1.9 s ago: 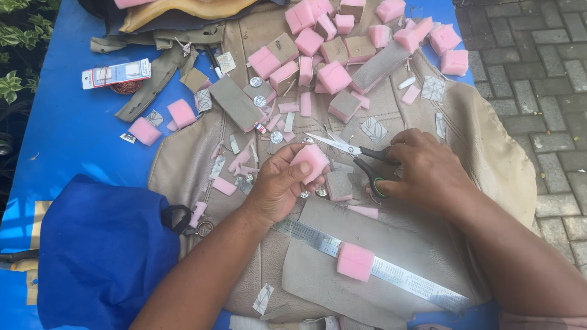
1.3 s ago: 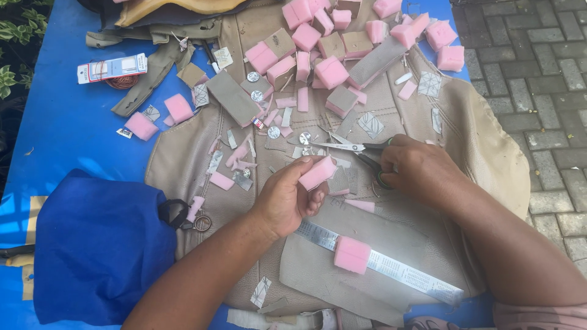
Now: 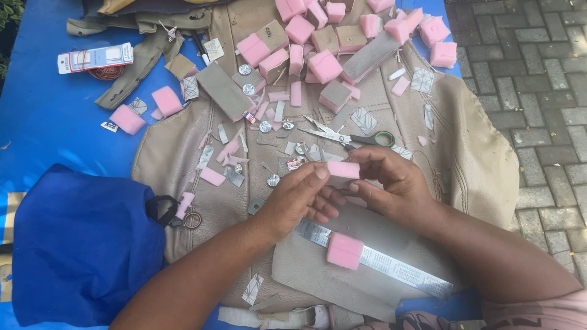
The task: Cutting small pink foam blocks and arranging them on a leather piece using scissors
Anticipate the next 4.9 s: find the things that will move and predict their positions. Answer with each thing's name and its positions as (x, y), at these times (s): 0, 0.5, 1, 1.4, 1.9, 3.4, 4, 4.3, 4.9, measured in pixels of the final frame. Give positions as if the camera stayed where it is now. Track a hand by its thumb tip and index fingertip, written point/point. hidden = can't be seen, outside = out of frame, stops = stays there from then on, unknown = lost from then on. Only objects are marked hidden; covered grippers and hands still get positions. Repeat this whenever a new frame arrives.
small pink foam block with grey backing: (342, 173) (336, 178) (337, 174) (331, 176) (335, 177) (360, 144) (370, 120) (362, 119) (361, 124)
small grey patterned leather square: (363, 119) (360, 117) (374, 129) (336, 165) (336, 172) (357, 146) (370, 117) (363, 115) (364, 118)
left hand: (325, 170)/(337, 174) (332, 190)/(339, 164) (333, 184)/(331, 155) (325, 175)/(331, 156) (324, 175)/(332, 159) (309, 167)/(310, 142) (323, 172)/(332, 161) stops
right hand: (353, 185)/(351, 157) (356, 135)/(360, 121) (374, 137)/(381, 119) (340, 172)/(330, 174) (339, 181)/(327, 183) (360, 154)/(365, 132) (373, 127)/(381, 112) (369, 120)/(373, 111) outside/(423, 305)

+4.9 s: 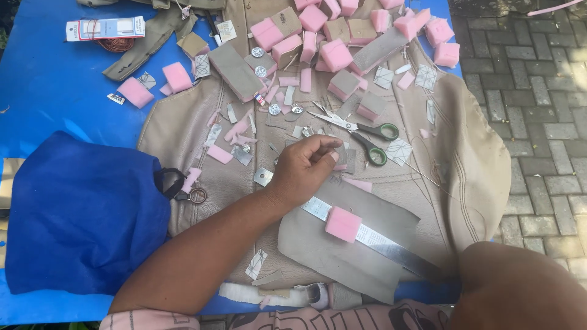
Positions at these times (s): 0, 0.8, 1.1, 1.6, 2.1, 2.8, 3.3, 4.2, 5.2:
small pink foam block with grey backing: (345, 160) (336, 153) (331, 140) (340, 140) (358, 166) stops
long pink foam block: (378, 51) (378, 51) (378, 51) (378, 51) (378, 51) (378, 51) (378, 51) (316, 107) (340, 128)
grey leather strip with patterned back: (378, 50) (378, 50) (378, 50) (378, 50) (378, 50) (378, 50) (378, 50) (325, 100) (353, 125)
pale lilac fabric strip: hidden hidden hidden hidden hidden hidden hidden (287, 105) (312, 131)
left hand: (335, 154)/(343, 145) (321, 148)/(328, 134) (320, 146)/(324, 128) (317, 141)/(319, 121) (309, 136)/(314, 120) (325, 142)/(329, 136) (321, 151)/(328, 140) (329, 133)/(329, 118) (351, 172)/(343, 140)
right hand: (479, 286)/(441, 251) (333, 175)/(324, 138) (338, 142)/(331, 127) (344, 123)/(336, 121) (344, 138)/(338, 131) (343, 116)/(353, 92) (376, 82)/(382, 75) (354, 140)/(354, 126) (352, 147)/(358, 136)

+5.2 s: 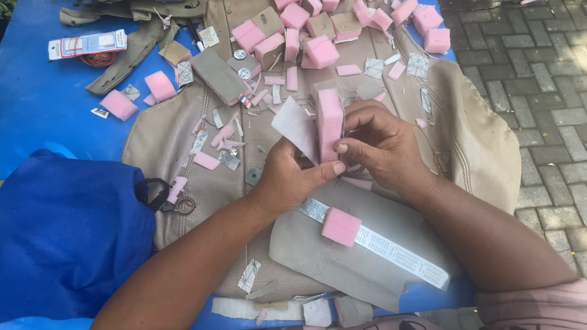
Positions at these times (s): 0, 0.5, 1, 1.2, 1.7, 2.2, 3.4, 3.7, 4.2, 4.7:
long pink foam block: (329, 124) (320, 142) (320, 149) (314, 147) (293, 130) (241, 114) (297, 128) (298, 143) (295, 139) (283, 136)
grey leather strip with patterned back: (342, 119) (339, 145) (338, 149) (344, 134) (352, 123) (353, 126) (368, 107) (357, 123) (351, 126) (351, 126)
pale lilac fabric strip: (296, 126) (285, 129) (302, 137) (290, 128) (260, 141) (206, 131) (298, 121) (323, 118) (334, 135) (328, 102)
left hand: (341, 166)/(330, 134) (311, 149)/(315, 134) (310, 152)/(315, 151) (305, 148)/(316, 144) (312, 149)/(295, 117) (235, 123)/(235, 103) (296, 136)/(300, 120) (303, 140)/(305, 116) (292, 142)/(306, 119) (257, 122)/(298, 118)
right hand: (340, 140)/(345, 128) (347, 129)/(350, 132) (352, 131)/(345, 129) (355, 128)/(345, 130) (334, 126)/(334, 113) (347, 142)/(348, 115) (371, 96)/(364, 95) (353, 113)/(357, 86) (351, 124)/(347, 116) (362, 105)/(366, 83)

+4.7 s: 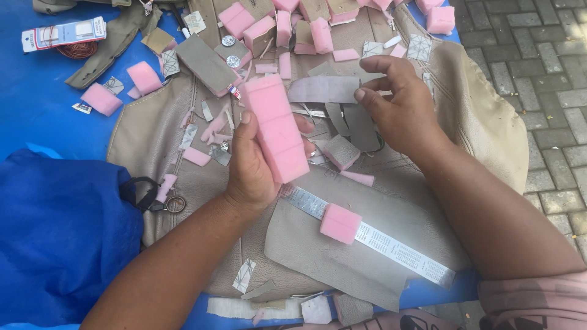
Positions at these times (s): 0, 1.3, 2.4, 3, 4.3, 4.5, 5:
scissors with black and green handles: hidden (368, 133) (341, 121) (337, 131) (332, 140) (332, 137) (326, 145)
long pink foam block: (275, 128) (289, 135) (258, 89) (261, 90) (280, 107) (282, 109) (281, 122)
pale lilac fabric strip: (324, 90) (305, 66) stops
left hand: (246, 115)/(291, 109) (276, 120)/(303, 115) (257, 97)/(245, 68) (262, 98)/(244, 79) (285, 117)/(282, 117) (285, 120)/(284, 118) (286, 131)/(289, 128)
right hand: (360, 93)/(364, 68) (373, 145)/(381, 131) (390, 167)/(371, 155) (367, 175)/(366, 162) (364, 180)/(365, 173) (363, 179)/(365, 173) (357, 177)/(360, 179)

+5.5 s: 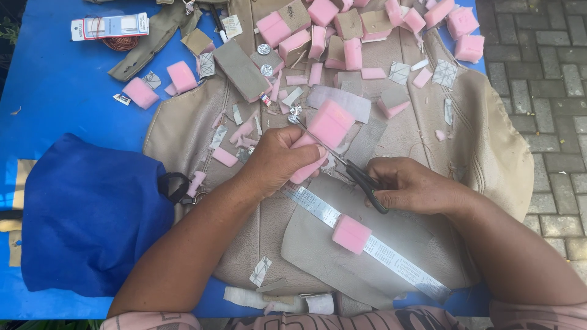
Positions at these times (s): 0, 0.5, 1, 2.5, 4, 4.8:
long pink foam block: (308, 154) (310, 161) (315, 163) (313, 162) (297, 119) (301, 128)
small plain pink foam block: (331, 123) (348, 133) stops
left hand: (322, 155)/(323, 151) (325, 161)/(325, 157) (323, 166)/(324, 161) (316, 156)/(317, 159) (306, 127)/(294, 109) (316, 136)/(305, 119)
right hand: (364, 198)/(371, 196) (367, 197)/(378, 198) (375, 199)/(380, 199) (362, 206)/(362, 202) (358, 200)/(365, 179) (356, 193)/(364, 188)

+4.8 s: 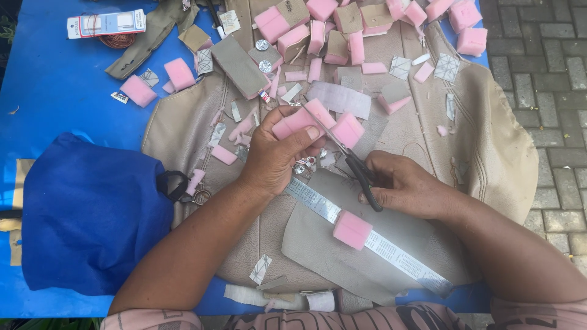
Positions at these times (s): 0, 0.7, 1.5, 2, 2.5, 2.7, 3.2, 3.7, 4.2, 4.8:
long pink foam block: (301, 124) (299, 127) (305, 141) (304, 131) (302, 129) (303, 129) (303, 128) (309, 135) (304, 132) (308, 136)
left hand: (316, 133)/(305, 115) (318, 136)/(309, 120) (314, 133)/(313, 125) (308, 126)/(305, 108) (318, 127)/(309, 107) (315, 128)/(306, 109) (312, 126)/(304, 108) (323, 137)/(316, 120) (312, 132)/(306, 112) (318, 138)/(312, 120)
right hand: (357, 189)/(365, 185) (357, 186)/(364, 190) (357, 189)/(366, 192) (362, 187)/(369, 173) (362, 183)/(372, 165) (360, 182)/(371, 168) (355, 181)/(372, 170) (358, 179)/(375, 172) (357, 182)/(369, 171) (354, 182)/(366, 180)

